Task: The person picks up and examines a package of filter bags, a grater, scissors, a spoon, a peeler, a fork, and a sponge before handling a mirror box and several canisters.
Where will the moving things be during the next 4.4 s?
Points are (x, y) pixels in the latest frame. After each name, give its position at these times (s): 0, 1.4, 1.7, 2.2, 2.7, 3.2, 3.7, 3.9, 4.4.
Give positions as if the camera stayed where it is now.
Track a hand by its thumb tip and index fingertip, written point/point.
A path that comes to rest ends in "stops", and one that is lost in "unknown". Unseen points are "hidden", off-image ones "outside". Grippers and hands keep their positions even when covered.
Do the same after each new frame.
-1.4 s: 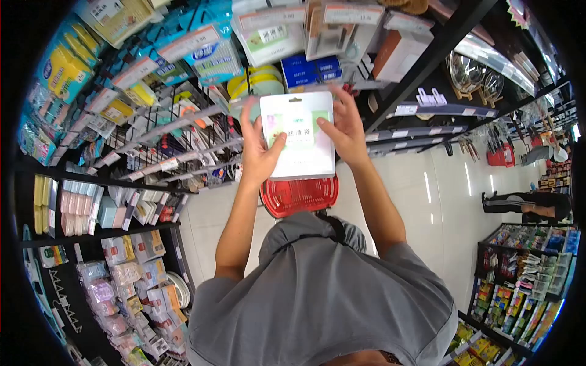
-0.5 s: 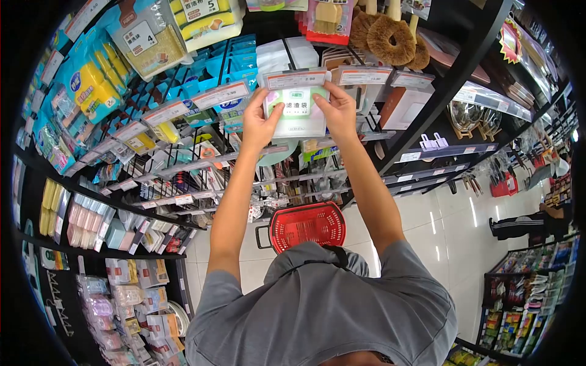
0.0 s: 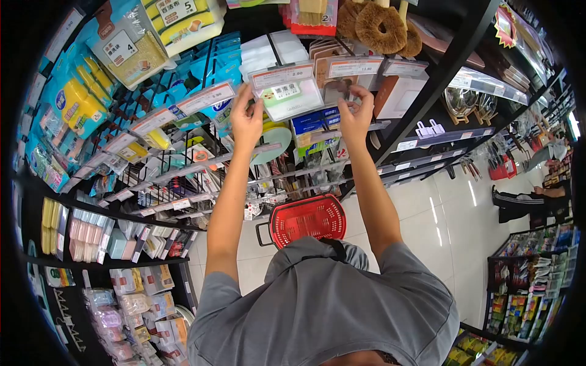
grater in orange-brown package: (337, 90) (328, 174) (326, 211) (308, 199) (334, 177) (368, 95) (362, 89) (353, 86) (348, 83)
left hand: (263, 100)/(255, 86) (315, 195)/(305, 176) (310, 212)/(316, 212) (297, 207)/(284, 177) (322, 154)/(321, 134) (340, 95)/(337, 81) (332, 84)/(324, 72) (327, 82)/(322, 71) (327, 98)/(323, 86)
right hand: (339, 100)/(355, 86) (342, 182)/(345, 173) (337, 206)/(342, 196) (321, 205)/(332, 183) (343, 163)/(351, 137) (366, 89)/(365, 78) (357, 81)/(355, 72) (352, 83)/(351, 72) (367, 79)/(376, 74)

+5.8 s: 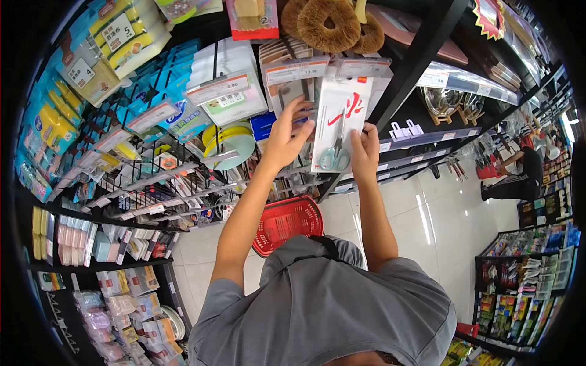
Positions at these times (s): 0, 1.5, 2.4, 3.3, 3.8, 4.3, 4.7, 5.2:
pale blue scissors on white card: (341, 125) (336, 125) (333, 113) (315, 92) (315, 92) (315, 92) (315, 92) hidden
left hand: (314, 124)/(302, 97) (329, 103)/(323, 79) (334, 88)/(328, 72) (286, 202)/(288, 198) (259, 288)/(263, 288) (257, 312)/(254, 315) (273, 323)/(272, 330) (292, 337)/(294, 340)
right hand: (355, 132)/(357, 127) (353, 103)/(361, 84) (352, 96)/(365, 78) (328, 71)/(333, 60) (348, 255)/(347, 256) (368, 297)/(367, 300) (376, 290)/(378, 293) (371, 297)/(376, 302)

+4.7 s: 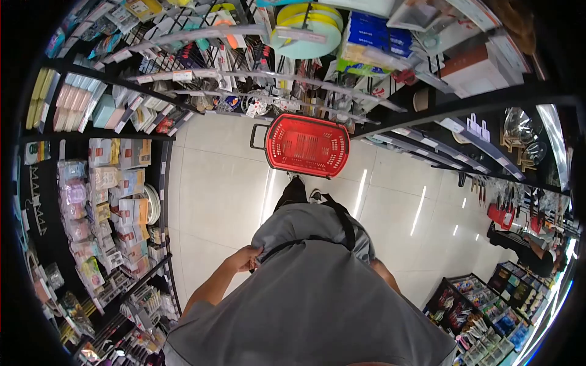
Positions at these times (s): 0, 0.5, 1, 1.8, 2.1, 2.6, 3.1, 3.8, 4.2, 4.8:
narrow white utensil package with red corner: hidden hidden hidden hidden hidden hidden (138, 66) (143, 62) (140, 74) (156, 104)
left hand: (263, 247)/(259, 254) (270, 267)/(269, 270) (252, 264)/(252, 266) (206, 245)/(208, 245) (197, 237)/(199, 237) (189, 224)/(190, 224) (141, 83)/(135, 81) (140, 56)/(131, 57) (131, 81)/(124, 78) (123, 111)/(130, 107)
right hand: (374, 258)/(372, 261) (360, 260)/(360, 267) (342, 266)/(341, 268) (289, 246)/(286, 250) (281, 231)/(280, 231) (259, 172)/(266, 173) (251, 229)/(254, 228) (209, 207)/(211, 209) (212, 206)/(213, 209) (145, 136)/(151, 125)

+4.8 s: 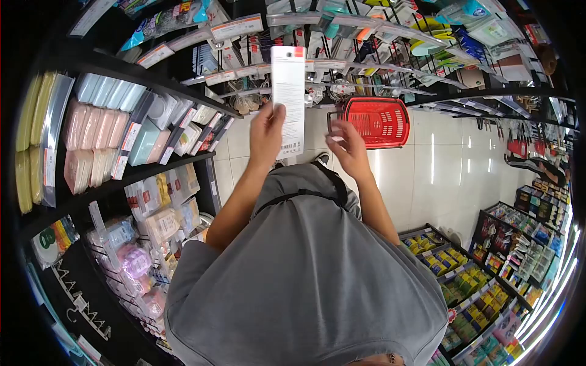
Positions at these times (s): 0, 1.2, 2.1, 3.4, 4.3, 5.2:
narrow white utensil package with red corner: (288, 102) (244, 107) (224, 57) (233, 59) hidden hidden
wide teal peeler on grey card: (291, 14) (291, 14) (291, 14) (291, 14) (291, 14) (300, 29)
left hand: (285, 111)/(292, 105) (225, 86)/(216, 79) (219, 46)/(202, 39) (235, 184)/(234, 185) (277, 157)/(275, 154) (284, 41)/(283, 42)
right hand: (330, 142)/(335, 127) (292, 146)/(291, 134) (306, 155)/(308, 149) (342, 208)/(340, 207) (363, 232)/(360, 230) (370, 183)/(372, 179)

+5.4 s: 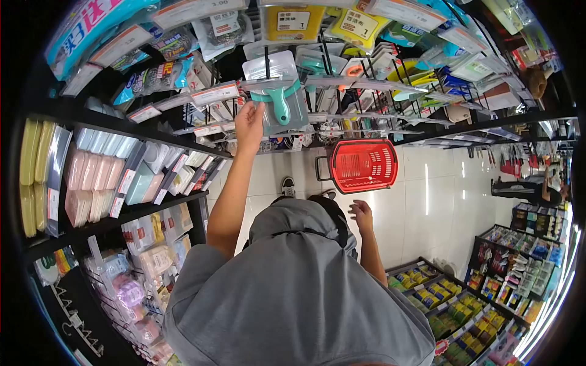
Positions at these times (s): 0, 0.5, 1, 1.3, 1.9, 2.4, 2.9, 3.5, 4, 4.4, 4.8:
wide teal peeler on grey card: (276, 94) (280, 105) (321, 141) (333, 154) (299, 146) (282, 139) (267, 93) (269, 90) (267, 71) (273, 64) (273, 64)
teal peeler with ribbed handle on grey card: (317, 68) (317, 68) (317, 68) (317, 68) (317, 68) (317, 68) (317, 68) (317, 68) (317, 68) (315, 70) (315, 83)
left hand: (262, 105)/(263, 104) (269, 118)/(269, 122) (313, 168)/(310, 159) (336, 190)/(334, 159) (317, 166)/(289, 129) (301, 162)/(275, 115) (291, 111)/(263, 76) (290, 110)/(267, 89) (294, 92)/(258, 73) (302, 84)/(287, 67) (299, 93)/(295, 91)
right hand: (355, 207)/(354, 202) (333, 185)/(333, 177) (328, 163)/(334, 142) (338, 159)/(329, 145) (313, 179)/(315, 156) (312, 189)/(316, 159) (329, 193)/(337, 174) (333, 193)/(340, 176) (342, 201)/(351, 186) (352, 205)/(360, 190) (363, 206)/(371, 192)

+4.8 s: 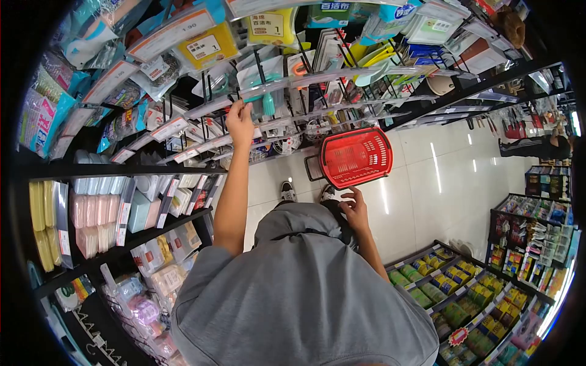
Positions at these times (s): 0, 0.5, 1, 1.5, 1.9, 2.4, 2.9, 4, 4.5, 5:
teal peeler with ribbed handle on grey card: (264, 91) (302, 143) (350, 168) (347, 168) (333, 173) (279, 139) (262, 106) (260, 83) (259, 76) (259, 76)
left hand: (250, 105)/(247, 104) (288, 160)/(286, 162) (362, 203)/(359, 172) (344, 175)/(326, 153) (351, 176)/(317, 152) (302, 138)/(274, 120) (287, 105)/(256, 94) (288, 79)/(253, 63) (300, 153)/(287, 138) (277, 247)/(274, 249)
right hand: (343, 203)/(349, 188) (338, 177)/(343, 157) (361, 170)/(338, 164) (365, 192)/(369, 166) (349, 197)/(350, 173) (335, 186)/(338, 155) (346, 174)/(350, 155) (356, 180)/(359, 165) (370, 218)/(370, 215) (375, 208)/(372, 208)

